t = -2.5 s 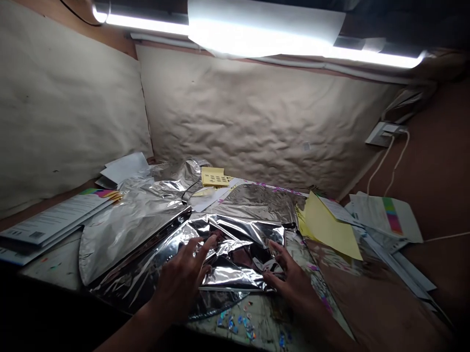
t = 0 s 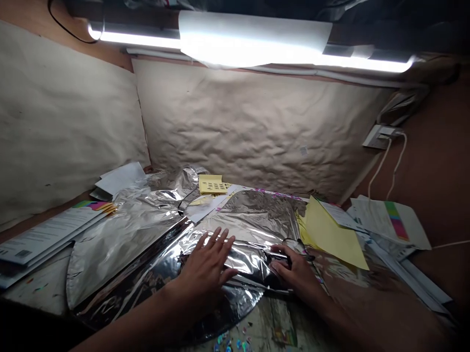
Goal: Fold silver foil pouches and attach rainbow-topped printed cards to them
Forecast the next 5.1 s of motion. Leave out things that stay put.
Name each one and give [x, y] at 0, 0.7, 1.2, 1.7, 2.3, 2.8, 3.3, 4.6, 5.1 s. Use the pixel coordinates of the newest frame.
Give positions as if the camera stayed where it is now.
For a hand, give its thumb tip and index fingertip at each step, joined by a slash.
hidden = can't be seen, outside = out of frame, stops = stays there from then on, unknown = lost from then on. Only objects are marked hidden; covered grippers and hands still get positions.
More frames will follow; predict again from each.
silver foil pouch: [246, 264] [236, 266] [241, 291] [217, 319] [221, 282] [232, 289] [246, 311] [257, 283] [261, 280]
left hand: [232, 267]/[232, 241] [233, 278]/[228, 243] [214, 282]/[234, 263] [212, 320]/[226, 289] [199, 308]/[198, 327] [203, 310]/[219, 283] outside/[239, 307] [240, 313]/[244, 303] [245, 287]/[236, 297]
right hand: [273, 261]/[270, 250] [245, 287]/[244, 253] [283, 321]/[265, 280] outside/[245, 345] [236, 296]/[235, 283] [245, 312]/[245, 272] outside/[247, 308] [276, 304]/[268, 290] [270, 278]/[270, 288]

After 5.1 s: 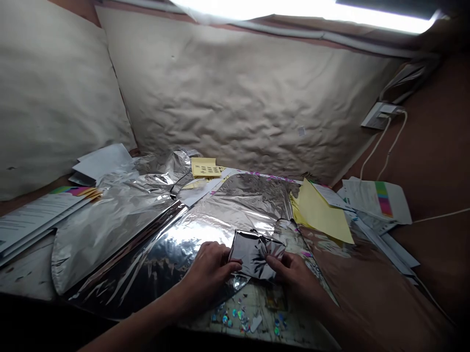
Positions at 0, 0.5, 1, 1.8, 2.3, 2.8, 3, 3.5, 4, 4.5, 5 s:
silver foil pouch: [256, 256] [257, 257] [251, 256] [240, 297] [254, 345] [278, 291] [286, 263] [259, 260] [261, 251] [260, 260] [260, 260]
rainbow-topped printed card sleeve: [376, 199] [376, 199] [376, 199] [376, 199] [376, 199] [376, 199] [376, 199] [376, 199] [386, 188] [256, 200] [246, 198]
left hand: [240, 262]/[232, 272] [254, 268]/[251, 233] [253, 271]/[249, 237] [223, 304]/[231, 278] [225, 335]/[221, 277] [266, 311]/[237, 239] [272, 276]/[251, 224] [257, 260]/[262, 236] [254, 244]/[256, 216] [232, 198]/[225, 185] [231, 201]/[229, 197]
right hand: [265, 253]/[264, 262] [260, 255]/[269, 232] [256, 273]/[255, 243] unknown

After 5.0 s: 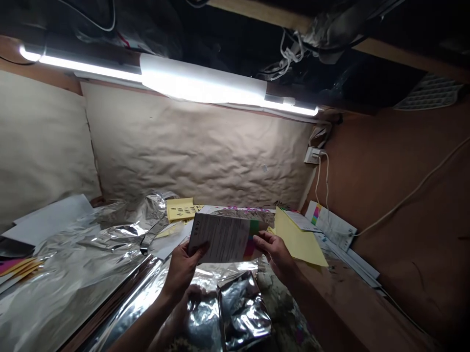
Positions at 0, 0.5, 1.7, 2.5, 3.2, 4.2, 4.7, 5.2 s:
silver foil pouch: [244, 311] [244, 311] [280, 340] [275, 309] [281, 316] [273, 341] [258, 293] hidden
rainbow-topped printed card sleeve: [226, 239] [226, 247] [210, 290] [212, 304] [212, 308] [215, 318] [211, 292] [206, 277]
left hand: [211, 246]/[208, 241] [224, 267]/[222, 234] [210, 332]/[222, 254] outside/[233, 268] outside/[233, 265] outside/[236, 284] [216, 350]/[229, 264] [216, 310]/[220, 247]
right hand: [253, 236]/[250, 234] [246, 246]/[242, 244] outside [293, 325]/[275, 319] [299, 329]/[291, 320] outside/[271, 350] [283, 281]/[269, 277] [231, 250]/[214, 267]

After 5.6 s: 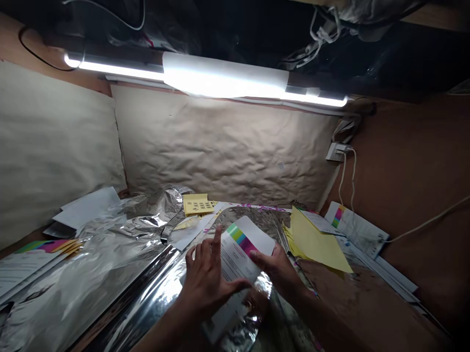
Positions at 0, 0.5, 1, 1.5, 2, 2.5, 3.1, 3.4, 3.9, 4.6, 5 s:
rainbow-topped printed card sleeve: [235, 274] [235, 323] [232, 341] [230, 346] [224, 349] outside [223, 348] [225, 341] [224, 326] [223, 313] [218, 311]
left hand: [246, 280]/[219, 224] [239, 275]/[236, 267] [229, 275]/[227, 267] [231, 280]/[230, 285] [234, 289]/[242, 287] [232, 290]/[236, 289] [237, 297]/[234, 267] [238, 295]/[235, 261] [238, 282]/[240, 275] [235, 270]/[236, 251] [233, 265]/[234, 245]
right hand: [253, 250]/[247, 239] [250, 278]/[246, 272] [249, 277]/[250, 275] [250, 286]/[249, 285] [244, 293]/[244, 295] [242, 292]/[247, 299] [249, 304]/[244, 288] [254, 299]/[246, 267] [248, 283]/[236, 278] [245, 266]/[231, 266] [233, 266]/[222, 260]

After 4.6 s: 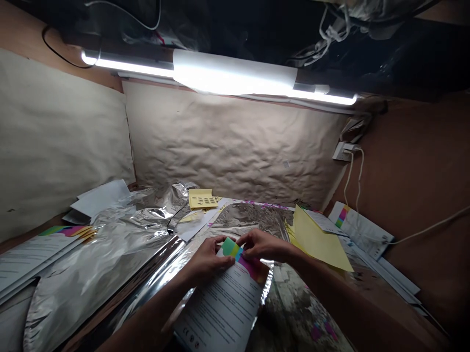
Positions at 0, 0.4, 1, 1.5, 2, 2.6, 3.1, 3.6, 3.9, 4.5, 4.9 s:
rainbow-topped printed card sleeve: [224, 298] [220, 296] [227, 294] [232, 294] [231, 288] [185, 227] outside outside stops
silver foil pouch: [107, 264] [107, 264] [107, 264] [107, 264] [107, 264] [107, 264] [107, 264] [111, 258] [129, 252] [212, 266] [222, 293]
left hand: [237, 261]/[238, 244] [235, 255]/[236, 237] [236, 255]/[238, 243] [233, 252]/[239, 249] [228, 231]/[232, 242] [181, 220]/[178, 198] [49, 246]/[40, 238] [117, 213]/[113, 207] [136, 210]/[131, 205] [239, 244]/[248, 243] outside/[226, 334]
right hand: [246, 258]/[232, 257] [234, 257]/[225, 251] [248, 252]/[237, 246] [253, 233]/[252, 232] [248, 237]/[244, 247] [261, 228]/[263, 219] [244, 244]/[249, 229] [241, 251]/[243, 235] [241, 257]/[237, 241] [264, 216]/[248, 222] [254, 227]/[257, 231]

